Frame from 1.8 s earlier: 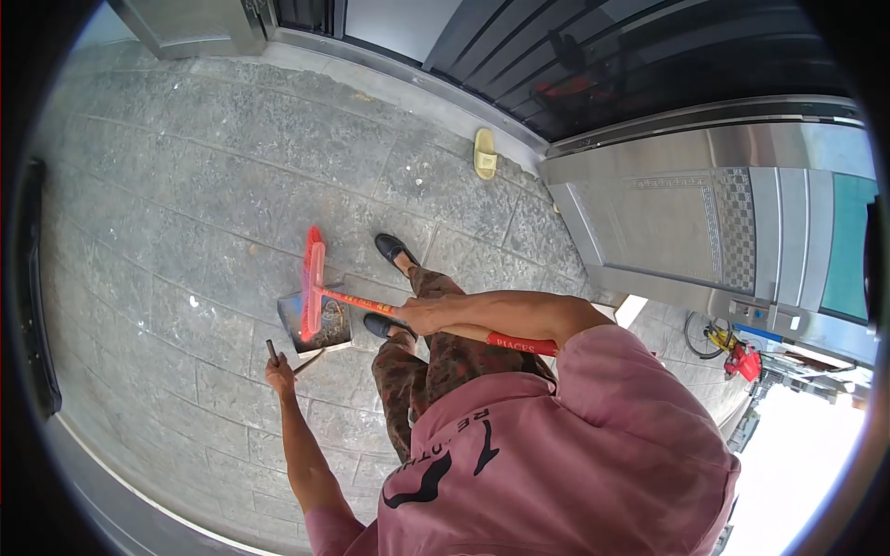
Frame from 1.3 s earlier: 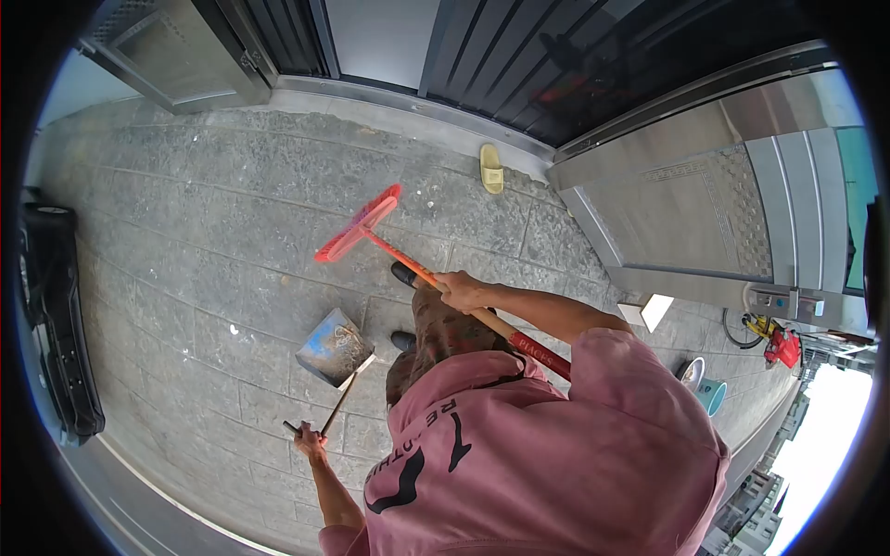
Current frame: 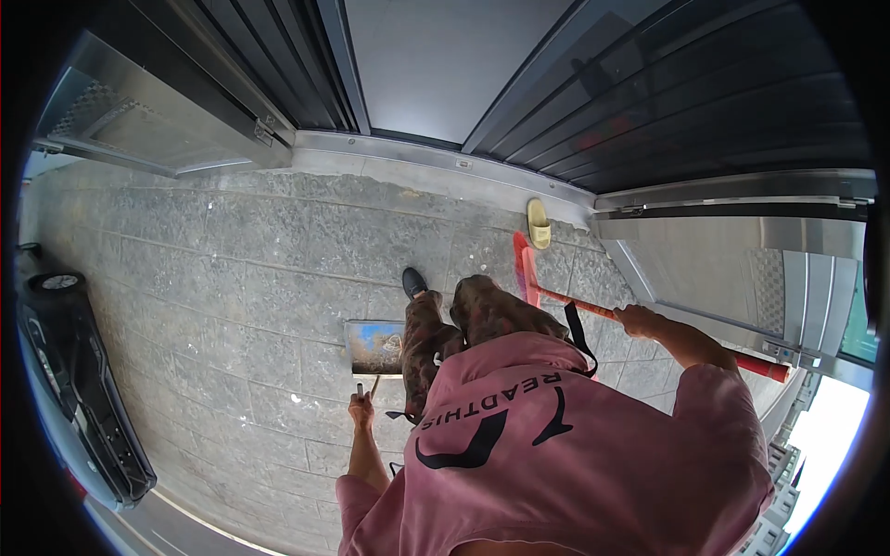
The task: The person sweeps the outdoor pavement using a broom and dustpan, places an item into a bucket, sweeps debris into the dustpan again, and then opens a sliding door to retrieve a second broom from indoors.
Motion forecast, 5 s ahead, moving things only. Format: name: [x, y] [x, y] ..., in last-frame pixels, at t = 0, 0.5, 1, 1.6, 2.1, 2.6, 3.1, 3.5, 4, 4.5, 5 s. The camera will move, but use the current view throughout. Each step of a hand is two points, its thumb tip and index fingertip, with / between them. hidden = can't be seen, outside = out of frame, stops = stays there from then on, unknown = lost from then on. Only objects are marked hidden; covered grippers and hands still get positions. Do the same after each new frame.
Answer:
red broom with pink-red bristles: [577, 303] [546, 258] [515, 163] [542, 184] [510, 157] [505, 157] [555, 137] [545, 138] [618, 108] [599, 137] [559, 141]
orange broom with green and orange bristles: hidden hidden [681, 162] [681, 162] [681, 162] [681, 162] [681, 162] [681, 162] [681, 162] [689, 162] [662, 155]
black barred sliding screen door: [667, 111] [667, 111] [722, 172] [706, 236] [703, 280] [670, 285] stops
left hand: [367, 390]/[363, 396] [357, 238]/[344, 227] [570, 57]/[588, 48] [586, 69]/[611, 46] [558, 71]/[606, 57] [539, 44]/[552, 50] [588, 48]/[590, 52] [654, 104]/[654, 106] [689, 140]/[693, 141] [704, 161]/[709, 159] [686, 162]/[688, 162]
right hand: [627, 325]/[621, 316] [595, 285]/[585, 277] [587, 255]/[582, 248] [557, 203]/[558, 207] [533, 192]/[536, 200] [520, 208]/[522, 217] [517, 173]/[518, 191] [532, 124]/[527, 147] [635, 38]/[627, 62] [638, 49]/[628, 69] [602, 48]/[589, 64]

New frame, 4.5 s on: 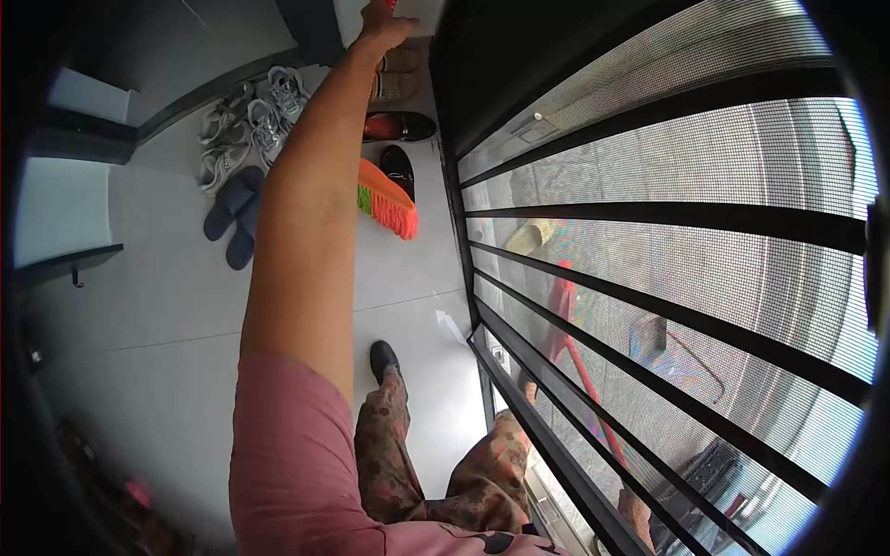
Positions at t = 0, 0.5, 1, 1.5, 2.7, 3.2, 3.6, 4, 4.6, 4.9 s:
red broom with pink-red bristles: [590, 389] [576, 389] [582, 405] [584, 462] [650, 468] [675, 445] [695, 425] [736, 326] [791, 210] [806, 176]
orange broom with green and orange bristles: [381, 28] [370, 81] [244, 169] [171, 452] outside outside outside outside [647, 437] [826, 144]
left hand: [415, 22]/outside [409, 54]/[390, 36] [271, 169]/[271, 159] [167, 517]/[162, 504] outside outside outside outside [743, 455]/[718, 443] unknown
right hand: [619, 494]/[624, 477] [616, 489]/[620, 479] [612, 481]/[616, 473] [607, 492]/[595, 472] [663, 482]/[662, 466] [671, 480]/[677, 466] [691, 464]/[695, 446] [738, 370]/[738, 350] [795, 255]/[791, 239] [815, 219]/[810, 207]

